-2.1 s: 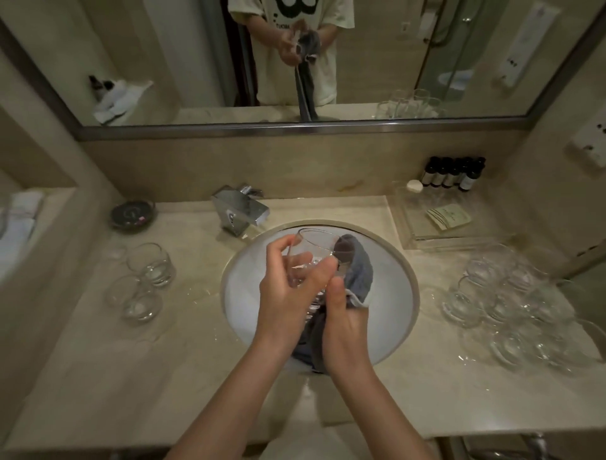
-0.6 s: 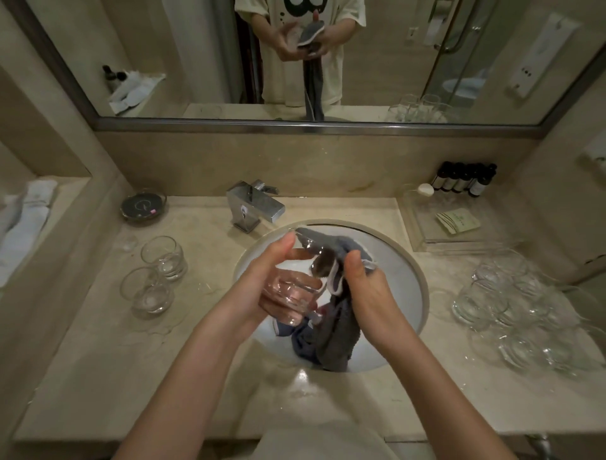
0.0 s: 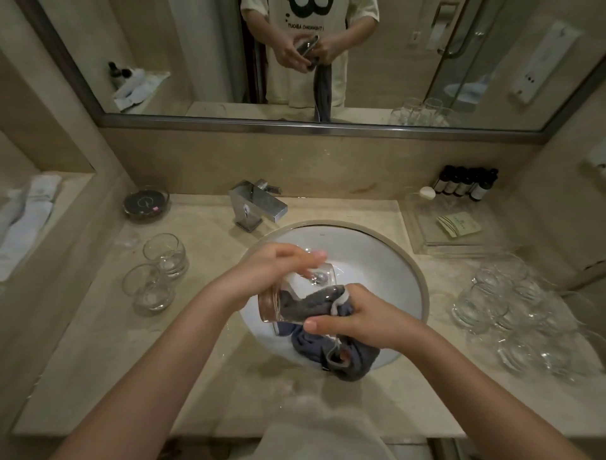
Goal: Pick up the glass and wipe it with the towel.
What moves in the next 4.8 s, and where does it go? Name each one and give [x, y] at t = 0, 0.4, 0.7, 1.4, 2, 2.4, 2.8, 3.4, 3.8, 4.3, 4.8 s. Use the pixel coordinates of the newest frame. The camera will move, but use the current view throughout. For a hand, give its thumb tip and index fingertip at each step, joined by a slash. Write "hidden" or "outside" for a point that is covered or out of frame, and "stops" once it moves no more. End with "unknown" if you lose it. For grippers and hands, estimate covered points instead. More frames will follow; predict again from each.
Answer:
grey-blue towel: [336, 351] [334, 341] [326, 331] [336, 327] [331, 335] [334, 342] [337, 331] [337, 334] [338, 335] [324, 331] [321, 310]
clear drinking glass: [295, 294] [321, 265] [325, 252] [332, 234] [320, 244] [320, 251] [327, 239] [321, 252] [322, 251] [304, 258] [286, 264]
left hand: [331, 257]/[323, 268] [301, 216]/[319, 226] [325, 213]/[319, 221] [344, 212]/[347, 207] [322, 202]/[329, 213] [325, 210]/[327, 210] [318, 203]/[321, 211] [297, 202]/[318, 219] [289, 208]/[306, 218] [315, 220]/[306, 233] [314, 274]/[298, 219]
right hand: [305, 325]/[305, 324] [319, 275]/[292, 295] [305, 263]/[295, 262] [364, 245]/[292, 267] [310, 267]/[292, 285] [343, 256]/[296, 297] [319, 273]/[312, 271] [318, 273]/[309, 287] [332, 250]/[310, 276] [302, 276]/[303, 288] [319, 240]/[306, 246]

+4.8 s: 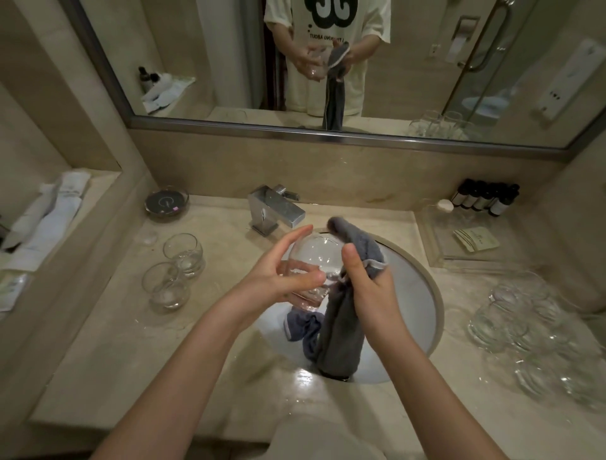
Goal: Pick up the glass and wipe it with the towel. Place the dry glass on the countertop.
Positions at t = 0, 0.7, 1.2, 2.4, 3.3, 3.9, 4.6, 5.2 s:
grey-blue towel: [341, 318] [279, 302] [244, 301] [210, 345] [219, 337] [224, 328] [217, 327] [216, 329]
clear drinking glass: [311, 270] [240, 290] [187, 294] [118, 324] stops
clear drinking glass: [184, 254] [184, 254] [184, 254] [184, 254] [184, 254] [169, 247] stops
clear drinking glass: [166, 285] [166, 285] [166, 285] [166, 285] [166, 285] [166, 285] [165, 282] [151, 278]
left hand: [336, 282]/[321, 226] [248, 268]/[254, 247] [213, 271]/[205, 255] [154, 328]/[129, 301] [201, 254]/[176, 226] [182, 250]/[161, 227] [176, 278]/[157, 263] [157, 293]/[118, 271]
right hand: [343, 248]/[327, 253] [287, 244]/[260, 241] [236, 233]/[226, 246] [203, 279]/[197, 297] [226, 268]/[216, 285] [231, 263]/[224, 280] [223, 266]/[214, 283] [223, 267]/[212, 284]

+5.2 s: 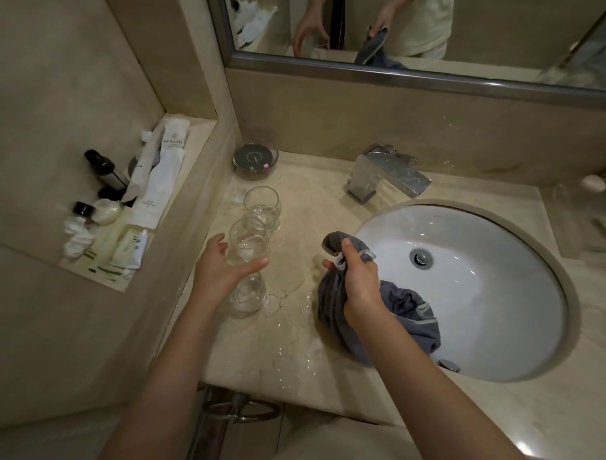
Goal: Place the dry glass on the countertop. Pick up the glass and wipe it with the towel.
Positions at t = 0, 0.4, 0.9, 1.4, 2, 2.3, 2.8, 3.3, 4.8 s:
grey-blue towel: [339, 308] [337, 315] [337, 314] [416, 321] [551, 382] [587, 394] outside outside outside
clear drinking glass: [247, 291] [240, 286] [235, 275] [234, 283] stops
left hand: [268, 261]/[222, 232] [265, 296]/[232, 260] [259, 285]/[219, 251] [373, 271]/[356, 244] outside outside outside outside outside
right hand: [342, 240]/[336, 260] [343, 247]/[339, 263] [343, 247]/[338, 265] [477, 272]/[446, 271] outside outside outside outside outside

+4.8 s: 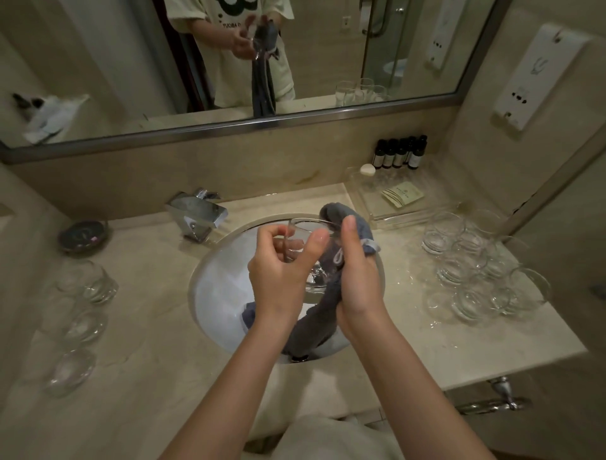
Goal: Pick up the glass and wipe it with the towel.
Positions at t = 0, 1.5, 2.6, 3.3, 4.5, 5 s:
grey-blue towel: [320, 318] [297, 335] [302, 327] [284, 319] [291, 330] [289, 323]
clear drinking glass: [311, 254] [278, 280] [303, 248] [298, 255] [288, 247] [288, 246]
left hand: [323, 229]/[299, 229] [322, 225]/[311, 267] [270, 187]/[298, 205] [279, 190]/[283, 219] [261, 205]/[271, 211] [269, 207]/[278, 216]
right hand: [340, 219]/[317, 225] [280, 315]/[296, 319] [286, 265]/[285, 295] [268, 276]/[279, 306] [301, 242]/[265, 284] [303, 240]/[263, 275]

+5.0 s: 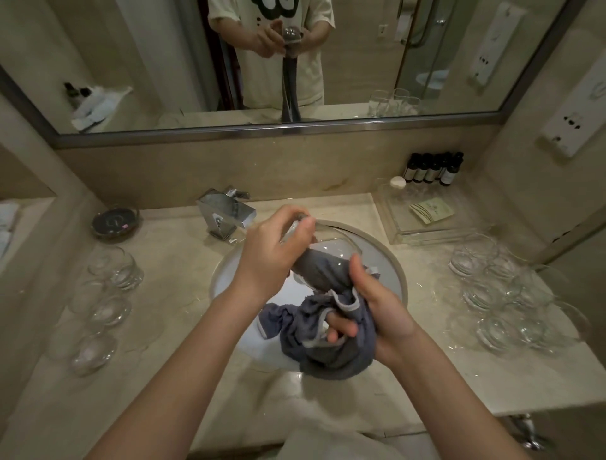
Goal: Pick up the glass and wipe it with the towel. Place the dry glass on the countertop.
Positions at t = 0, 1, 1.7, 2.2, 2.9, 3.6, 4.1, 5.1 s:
grey-blue towel: [322, 337] [321, 350] [317, 346] [264, 322] [175, 366] [152, 370] [152, 370] [261, 326]
clear drinking glass: [322, 256] [325, 266] [306, 265] [208, 303] [115, 329] [49, 391] [64, 389] [65, 396]
left hand: [312, 217]/[317, 226] [301, 211]/[313, 231] [293, 244]/[295, 239] [213, 296]/[214, 247] [101, 309]/[109, 281] [81, 397]/[40, 369] [93, 394]/[46, 374] [227, 318]/[220, 311]
right hand: [343, 254]/[298, 284] [329, 268]/[302, 301] [353, 265]/[296, 291] [263, 255]/[234, 265] [157, 285]/[141, 303] [130, 314]/[119, 321] [130, 318]/[125, 323] [303, 266]/[267, 275]

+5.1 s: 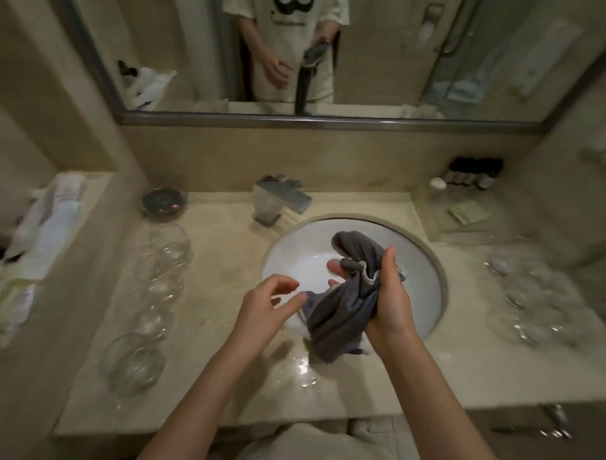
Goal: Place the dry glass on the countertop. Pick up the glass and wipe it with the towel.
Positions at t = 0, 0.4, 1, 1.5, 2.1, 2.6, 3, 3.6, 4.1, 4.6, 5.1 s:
grey-blue towel: [343, 304] [439, 337] [482, 361] [491, 366] [476, 361] [473, 337] [473, 275] [416, 254] [415, 246] [417, 254] [433, 243]
clear drinking glass: [533, 327] [533, 327] [533, 327] [532, 323] [527, 313] [474, 262] [418, 279] [387, 274] [371, 256] [373, 245] [366, 230]
left hand: [303, 296]/[299, 288] [434, 279]/[430, 272] [573, 332]/[570, 299] [559, 344]/[569, 305] [559, 333]/[554, 289] [521, 254]/[488, 229] [471, 250]/[451, 262] [425, 248]/[430, 257] [404, 217]/[418, 230] [402, 204]/[419, 222] [396, 194]/[383, 202]
right hand: [388, 250]/[347, 257] [544, 295]/[488, 288] [565, 341]/[532, 335] [563, 345]/[530, 341] [562, 346]/[534, 343] [546, 294]/[519, 289] [525, 228]/[463, 231] [457, 195]/[409, 207] [459, 204]/[428, 187] [423, 207]/[410, 199] [457, 184]/[456, 168]

